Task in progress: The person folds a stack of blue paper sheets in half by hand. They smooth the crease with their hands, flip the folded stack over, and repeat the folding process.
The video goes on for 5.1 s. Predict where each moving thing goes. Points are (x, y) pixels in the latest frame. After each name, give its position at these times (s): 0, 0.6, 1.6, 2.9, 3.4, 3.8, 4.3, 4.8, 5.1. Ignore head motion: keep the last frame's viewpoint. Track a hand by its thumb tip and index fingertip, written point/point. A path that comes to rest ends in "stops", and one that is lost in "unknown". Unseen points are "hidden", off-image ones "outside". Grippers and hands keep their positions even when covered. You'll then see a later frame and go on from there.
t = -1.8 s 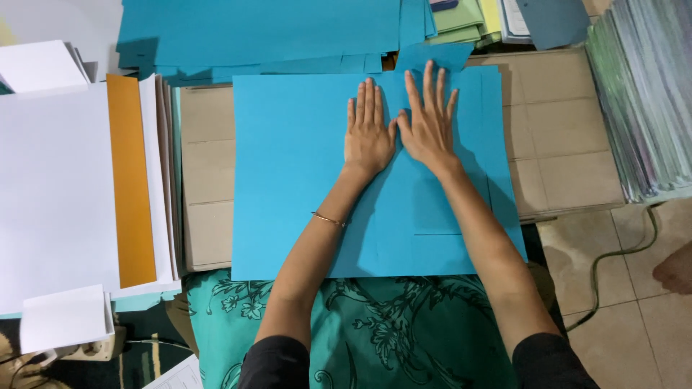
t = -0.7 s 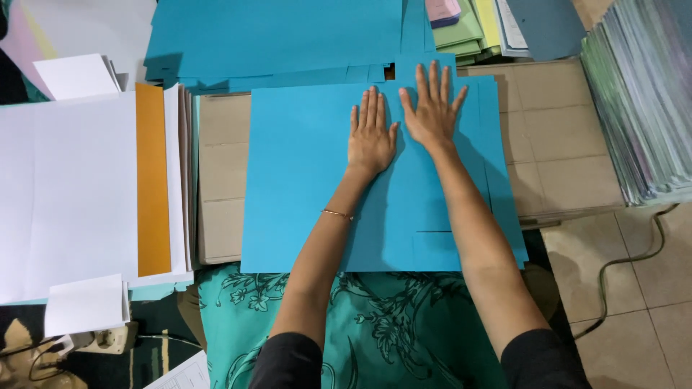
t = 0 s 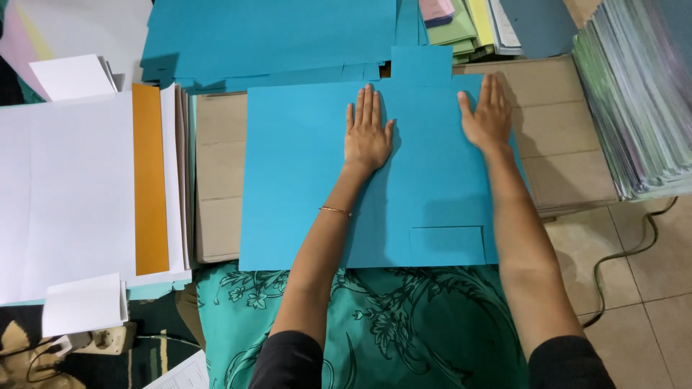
left hand: (393, 121)/(377, 93) (392, 121)/(375, 93) (391, 121)/(374, 95) (392, 122)/(374, 95) (392, 122)/(375, 94) (392, 121)/(375, 93) (396, 135)/(378, 108) (407, 210)/(390, 178) (408, 224)/(391, 192)
right hand: (459, 94)/(485, 76) (467, 158)/(494, 135) (447, 282)/(451, 208) (473, 202)/(486, 168) (453, 112)/(479, 82) (438, 111)/(469, 83) (395, 122)/(422, 90) (394, 121)/(420, 91) (397, 126)/(421, 98)

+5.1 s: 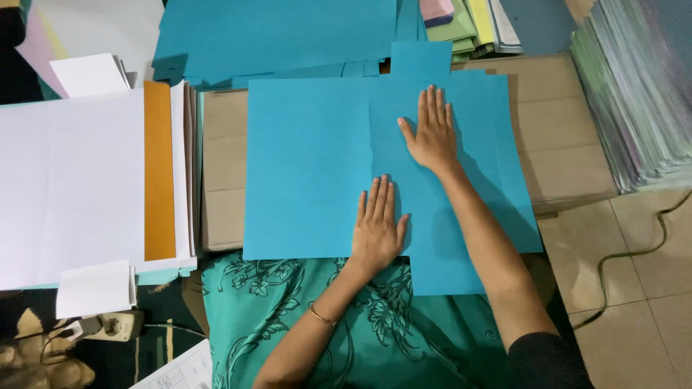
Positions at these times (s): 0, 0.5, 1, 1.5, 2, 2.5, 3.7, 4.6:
blue paper folder: (385, 165) (376, 161) (374, 156) (375, 156) (374, 156) (373, 159) (372, 72) (276, 6)
left hand: (408, 215)/(392, 184) (408, 213)/(392, 182) (407, 212)/(393, 182) (406, 214)/(390, 184) (406, 211)/(391, 181) (407, 212)/(391, 182) (399, 181)/(375, 142) (336, 71)/(323, 61)
right hand: (399, 121)/(422, 93) (422, 204)/(438, 169) (442, 140)/(470, 113) (442, 85)/(473, 67) (452, 137)/(481, 113) (465, 188)/(491, 163) (541, 128)/(551, 125) (387, 19)/(407, 13)

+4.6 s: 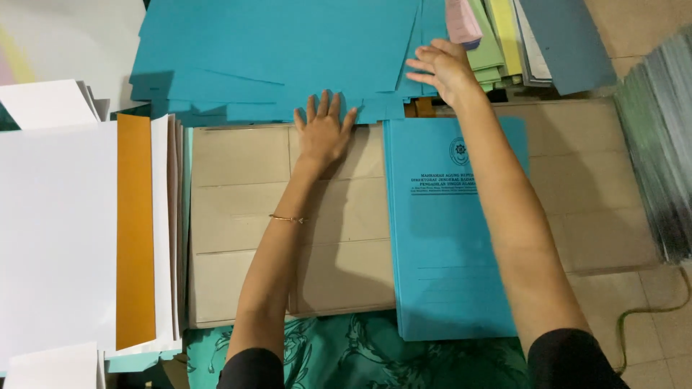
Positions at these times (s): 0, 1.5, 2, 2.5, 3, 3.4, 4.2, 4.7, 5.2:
blue paper folder: (456, 227) (465, 221) (489, 252) (419, 253) (400, 230) (399, 230) (394, 225) stops
left hand: (355, 110)/(337, 94) (432, 211)/(391, 182) (490, 254)/(454, 182) (296, 267)/(283, 189) (269, 244)/(242, 207) (426, 260)/(398, 217) (421, 156)/(406, 125) stops
right hand: (416, 51)/(436, 42) (522, 232)/(552, 218) (561, 325)/(564, 244) (369, 282)/(371, 228) (430, 234)/(446, 195) (430, 231)/(447, 191) (428, 231)/(444, 194) (427, 194)/(442, 161) (427, 189)/(442, 170)

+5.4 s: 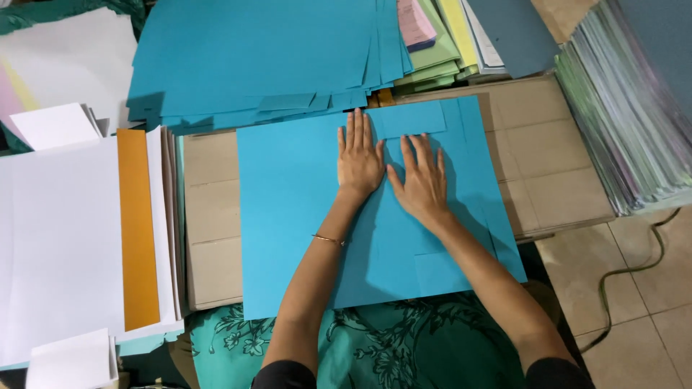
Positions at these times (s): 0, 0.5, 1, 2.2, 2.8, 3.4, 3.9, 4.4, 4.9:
left hand: (383, 141)/(366, 115) (382, 143)/(367, 117) (382, 142)/(366, 115) (382, 142)/(366, 116) (382, 142)/(364, 116) (381, 144)/(360, 120) (395, 218)/(376, 189) (406, 270)/(388, 235) (406, 272)/(391, 238)
right hand: (388, 167)/(401, 139) (370, 123)/(377, 93) (405, 112)/(422, 87) (474, 221)/(491, 187) (467, 293)/(478, 224) (404, 284)/(408, 239) (402, 274)/(406, 235) (423, 229)/(429, 191) (432, 127)/(454, 101)

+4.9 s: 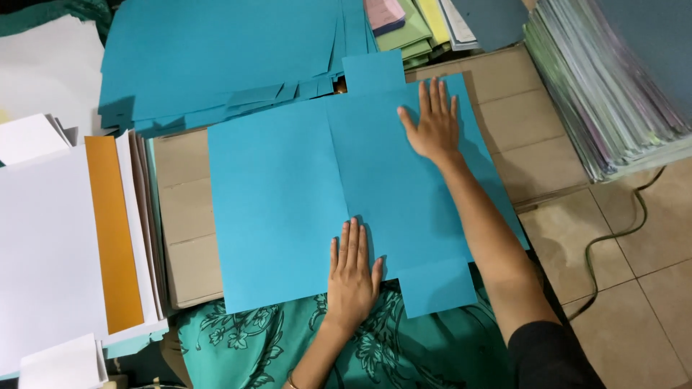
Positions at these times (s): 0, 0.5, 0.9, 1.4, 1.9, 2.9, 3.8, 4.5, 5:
left hand: (382, 259)/(365, 226) (387, 247)/(362, 212) (377, 168)/(346, 140) (369, 131)/(338, 103) (382, 125)/(371, 97) (388, 117)/(371, 90) (387, 115)/(370, 89) (377, 115)/(368, 90) (390, 174)/(372, 147)
right hand: (401, 110)/(423, 82) (402, 92)/(426, 68) (400, 90)/(429, 72) (400, 114)/(425, 91) (382, 114)/(386, 85) (428, 144)/(457, 118) (404, 198)/(419, 165) (381, 106)/(380, 78) (379, 102)/(381, 76)

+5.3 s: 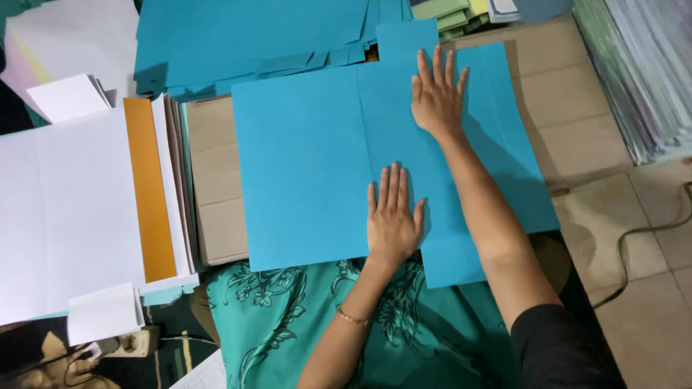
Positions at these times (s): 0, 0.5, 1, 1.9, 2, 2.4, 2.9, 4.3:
blue paper folder: (385, 157) (384, 163) (379, 168) (290, 33) (280, 15) (258, 18) stops
blue paper folder: hidden hidden hidden (431, 169) (431, 169) (431, 169) (430, 151) (434, 135)
left hand: (424, 200)/(404, 169) (429, 207)/(408, 174) (413, 254)/(422, 228) (333, 136)/(346, 110) (331, 105)/(330, 80) (321, 73)/(307, 63) (383, 147)/(345, 113) (373, 144)/(367, 114)
right hand: (414, 78)/(419, 50) (459, 190)/(482, 157) (543, 170)/(544, 170) (487, 39)/(483, 43) (451, 15)/(449, 17) (379, 10)/outside (465, 68)/(462, 59) (537, 82)/(485, 84)

